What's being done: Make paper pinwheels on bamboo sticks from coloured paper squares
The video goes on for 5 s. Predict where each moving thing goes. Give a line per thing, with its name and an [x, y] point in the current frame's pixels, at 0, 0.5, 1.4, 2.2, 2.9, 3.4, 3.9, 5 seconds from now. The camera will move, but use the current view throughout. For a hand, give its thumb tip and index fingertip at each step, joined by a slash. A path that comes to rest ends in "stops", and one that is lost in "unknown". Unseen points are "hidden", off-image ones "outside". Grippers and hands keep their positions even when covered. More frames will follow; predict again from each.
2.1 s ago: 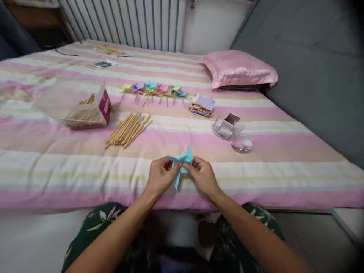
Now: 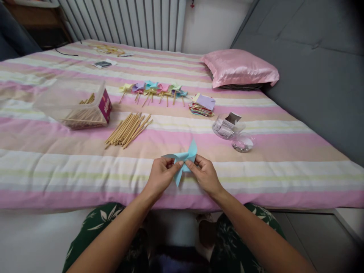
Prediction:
light blue paper pinwheel: [184, 161] [185, 162] [187, 172] [188, 176] [196, 160] [193, 165] [194, 166] [198, 169]
thin bamboo stick: hidden hidden hidden hidden hidden [144, 130] [164, 135] [188, 157]
left hand: [186, 163]/[185, 167] [188, 166]/[186, 166] [188, 172]/[188, 169] [187, 174]/[187, 171] [147, 135]/[150, 133] [141, 135]/[144, 137] [156, 141]/[158, 141] [175, 157]/[177, 157]
right hand: [187, 161]/[185, 164] [187, 163]/[185, 167] [189, 170]/[189, 168] [190, 170]/[189, 171] [195, 160]/[195, 161] [191, 165]/[192, 165] [191, 167]/[193, 166] [201, 170]/[201, 166]

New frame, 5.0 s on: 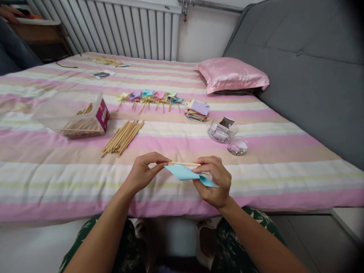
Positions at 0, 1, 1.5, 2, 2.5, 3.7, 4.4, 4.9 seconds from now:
light blue paper pinwheel: [191, 174] [194, 172] [195, 171] [197, 169] [197, 165] [192, 172] stops
right hand: [194, 176]/[194, 172] [195, 171]/[195, 171] [196, 171]/[197, 170] [197, 169]/[203, 162] [196, 166]/[202, 162] [195, 170]/[195, 170] stops

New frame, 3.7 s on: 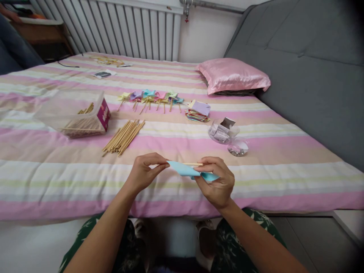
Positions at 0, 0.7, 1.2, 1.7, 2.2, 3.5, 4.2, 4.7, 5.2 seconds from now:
left hand: [170, 164]/[172, 164] [170, 164]/[172, 165] [168, 164]/[171, 164] [172, 170]/[177, 169] [171, 176]/[170, 184] [172, 172]/[174, 178] stops

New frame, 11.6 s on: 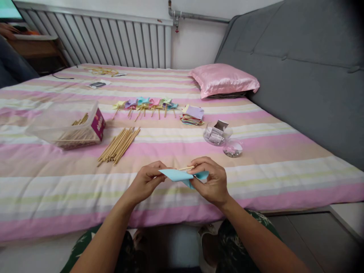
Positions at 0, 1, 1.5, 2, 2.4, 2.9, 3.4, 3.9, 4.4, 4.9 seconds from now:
light blue paper pinwheel: [183, 177] [184, 175] [185, 172] [184, 155] [173, 149] [175, 147] [180, 143] [173, 142] stops
thin bamboo stick: [178, 170] [180, 168] [181, 168] [174, 170] [171, 165] [173, 162] [176, 161] stops
left hand: [170, 175]/[171, 180] [169, 174]/[170, 182] [170, 174]/[172, 184] [177, 172]/[182, 172] [176, 168]/[175, 163] [176, 168]/[174, 161] [179, 169]/[181, 163] [178, 168]/[180, 167] stops
right hand: [190, 175]/[190, 175] [191, 172]/[191, 174] [192, 170]/[198, 171] [194, 162]/[202, 145] [174, 172]/[175, 167] [184, 160]/[183, 164] [192, 153]/[192, 157] [206, 147]/[202, 149] [209, 155]/[209, 148] [207, 165]/[207, 152]

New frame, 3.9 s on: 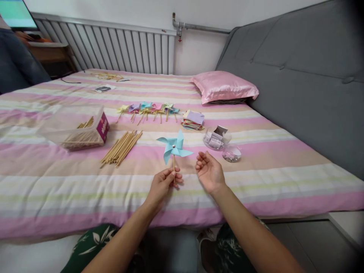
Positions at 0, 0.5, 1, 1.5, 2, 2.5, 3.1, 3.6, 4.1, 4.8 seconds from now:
light blue paper pinwheel: [173, 146] [174, 146] [175, 146] [177, 148] [182, 150] [182, 150] [184, 150] [182, 150] [191, 156] [192, 156]
thin bamboo stick: [174, 164] [174, 164] [175, 164] [176, 164] [179, 167] [179, 169] [180, 170] [179, 171] [185, 175] [184, 175]
left hand: [178, 171]/[180, 171] [179, 171]/[181, 170] [178, 171]/[181, 170] [179, 172]/[182, 172] [182, 174]/[184, 175] [183, 174]/[185, 175] [184, 175]/[187, 176] [184, 175]/[186, 177] [188, 179]/[189, 181] [187, 180]/[189, 181]
right hand: [205, 151]/[202, 154] [208, 159]/[208, 152] [205, 169]/[206, 156] [198, 159]/[197, 154] [195, 159]/[195, 165] [185, 165]/[185, 169] [182, 166]/[181, 169] [197, 154]/[196, 152] stops

